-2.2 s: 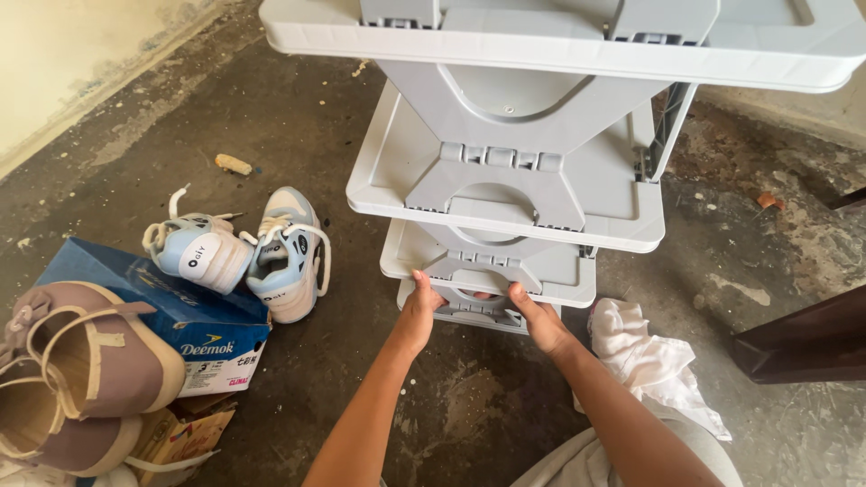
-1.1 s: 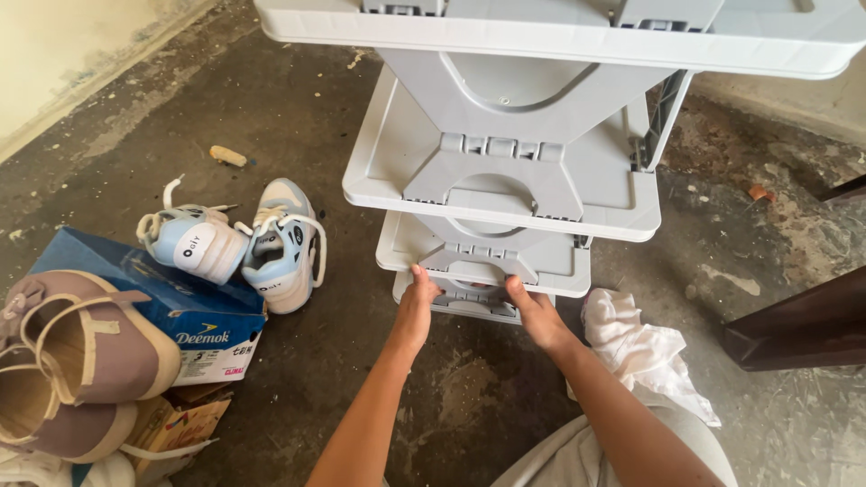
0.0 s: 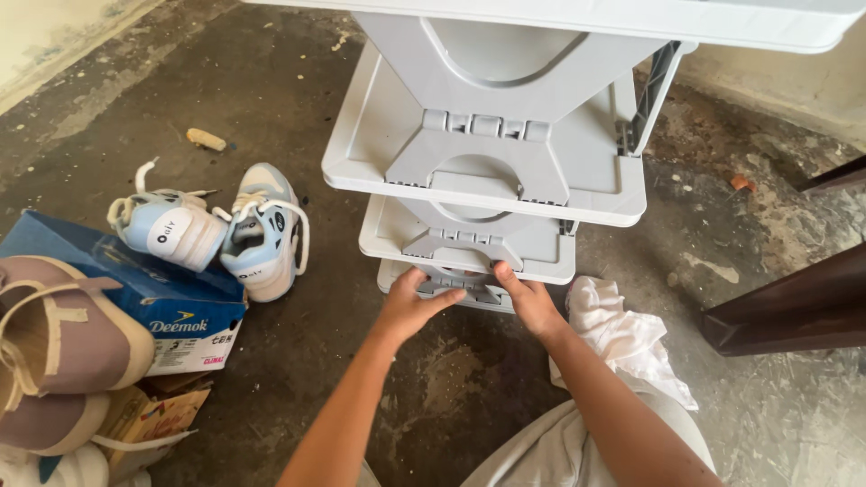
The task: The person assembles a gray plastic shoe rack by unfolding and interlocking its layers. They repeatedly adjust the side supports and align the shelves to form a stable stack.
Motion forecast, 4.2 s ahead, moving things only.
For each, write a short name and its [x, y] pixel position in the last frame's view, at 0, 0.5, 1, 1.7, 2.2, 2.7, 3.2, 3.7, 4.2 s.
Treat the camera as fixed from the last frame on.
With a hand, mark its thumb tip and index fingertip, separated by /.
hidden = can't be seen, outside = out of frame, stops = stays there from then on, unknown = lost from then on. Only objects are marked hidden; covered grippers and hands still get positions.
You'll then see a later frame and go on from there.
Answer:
gray plastic shoe rack: [487, 142] [483, 149] [482, 143] [486, 142] [499, 164] [490, 164] [527, 137] [515, 125] [507, 123]
left hand: [453, 294]/[440, 277] [446, 280]/[438, 275] [434, 212]/[433, 230] [398, 204]/[364, 169] [409, 95]/[410, 153] [414, 109]/[420, 156] outside outside outside
right hand: [503, 266]/[495, 259] [494, 271]/[494, 269] [519, 224]/[505, 259] [629, 238]/[580, 230] [558, 92]/[508, 140] [552, 92]/[508, 150] unknown

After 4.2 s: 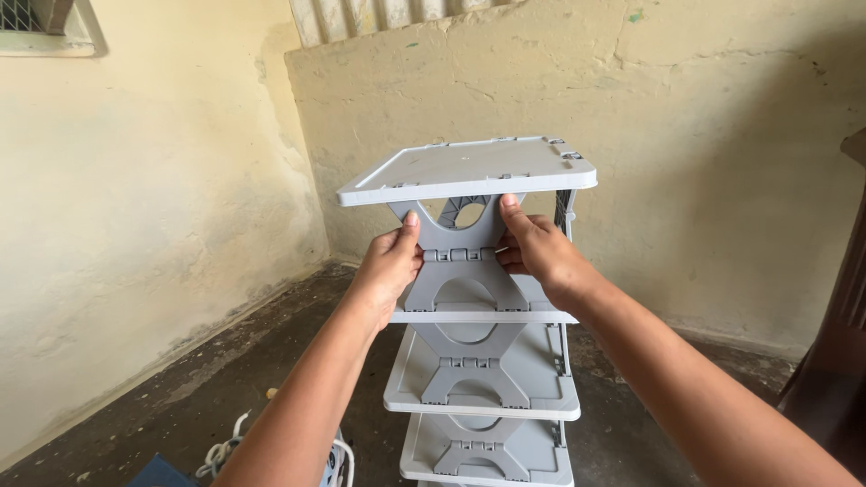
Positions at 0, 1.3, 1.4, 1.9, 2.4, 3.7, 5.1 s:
left hand: [416, 217]/[426, 254] [431, 219]/[439, 258] [435, 243]/[442, 266] [455, 359]/[451, 370] [458, 350]/[468, 369] [470, 442]/[441, 415] [460, 416]/[464, 442]
right hand: [510, 197]/[500, 236] [530, 187]/[504, 227] [543, 212]/[506, 236] [534, 346]/[529, 349] [522, 330]/[500, 347] [528, 434]/[532, 414] [528, 416]/[514, 430]

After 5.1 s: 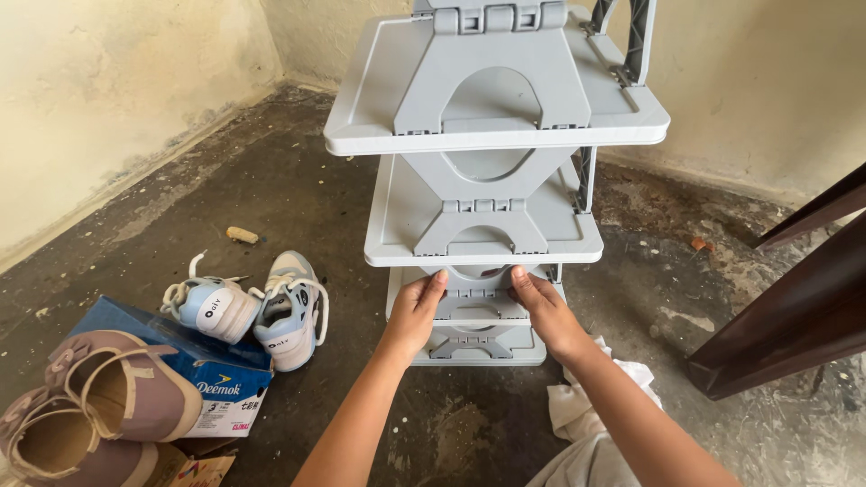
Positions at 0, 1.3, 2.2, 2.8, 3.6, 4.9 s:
left hand: [443, 273]/[445, 300] [445, 344]/[443, 345] [451, 343]/[451, 341] [451, 342]/[449, 343] [447, 339]/[448, 342] [404, 344]/[410, 338]
right hand: [522, 272]/[501, 287] [500, 345]/[501, 352] [497, 340]/[504, 359] [494, 337]/[502, 356] [492, 338]/[509, 366] [586, 318]/[563, 326]

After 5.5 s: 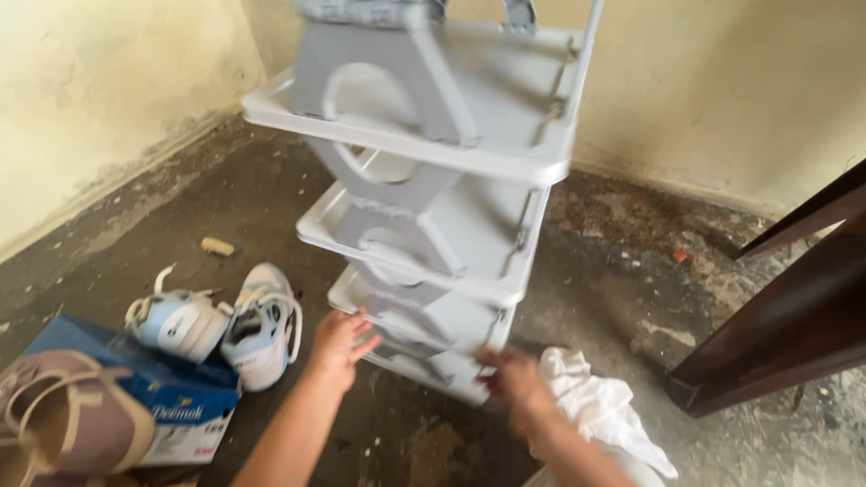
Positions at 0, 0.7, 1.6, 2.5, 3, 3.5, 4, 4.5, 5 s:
gray plastic shoe rack: [426, 223] [453, 252] [418, 214] [421, 215] [428, 224] [424, 221] [441, 234] stops
left hand: [362, 314]/[362, 311] [384, 343]/[376, 344] [304, 139]/[274, 95] outside/[358, 77] outside/[351, 70] [377, 209]/[363, 189] [393, 196]/[397, 244] [389, 186]/[393, 243] [391, 188]/[397, 242]
right hand: [489, 354]/[481, 359] [532, 289]/[526, 274] [565, 61]/[530, 66] outside/[462, 14] outside/[477, 13] [582, 120]/[542, 151] [513, 176]/[483, 212] [506, 158]/[484, 210] [516, 175]/[480, 190]

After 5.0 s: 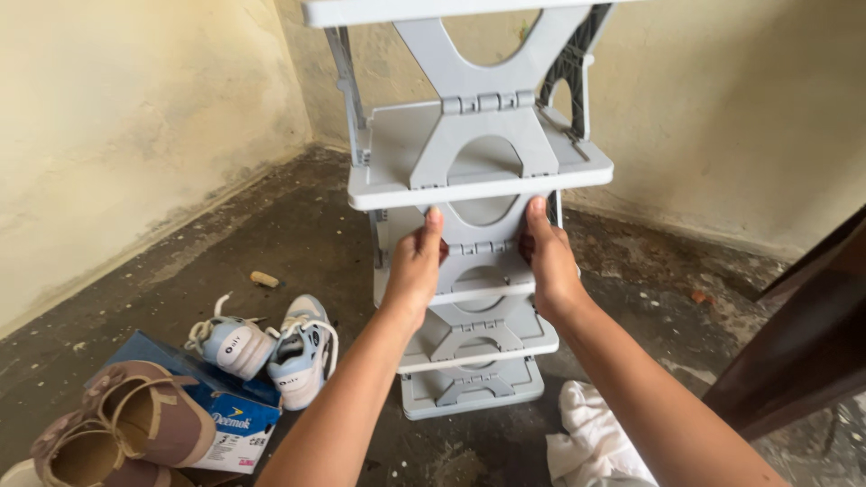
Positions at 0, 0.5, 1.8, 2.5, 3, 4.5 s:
left hand: [434, 211]/[437, 256] [431, 203]/[431, 250] [443, 305]/[447, 314] [445, 297]/[453, 318] stops
right hand: [539, 202]/[507, 217] [538, 200]/[506, 223] [515, 298]/[498, 308] [512, 291]/[492, 313] [517, 292]/[497, 316] [523, 288]/[502, 310]

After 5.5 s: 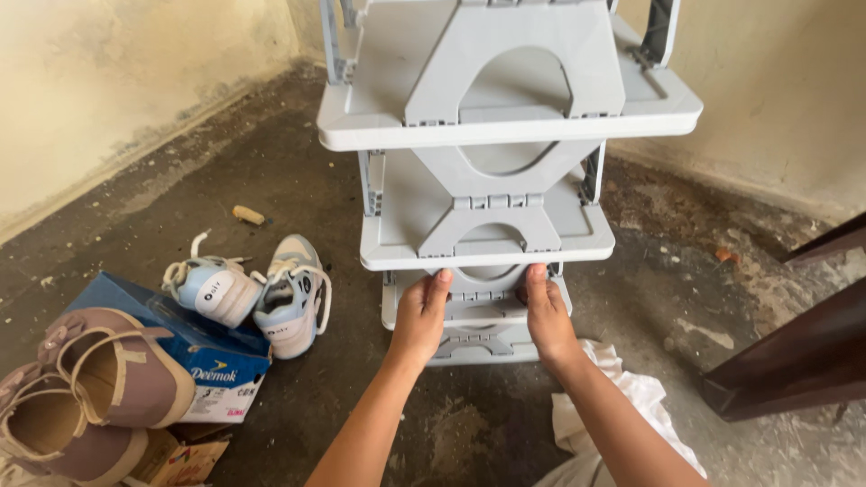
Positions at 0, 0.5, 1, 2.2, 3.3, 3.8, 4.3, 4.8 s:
left hand: [446, 273]/[446, 302] [446, 273]/[445, 301] [447, 270]/[450, 296] [437, 360]/[418, 341] [447, 335]/[448, 346] [447, 334]/[449, 346] [446, 336]/[450, 337] [448, 341]/[446, 337]
right hand: [538, 264]/[507, 289] [541, 266]/[509, 286] [534, 264]/[501, 281] [501, 340]/[506, 330] [504, 337]/[491, 344] [502, 335]/[494, 349] [499, 336]/[487, 339] [500, 342]/[495, 347]

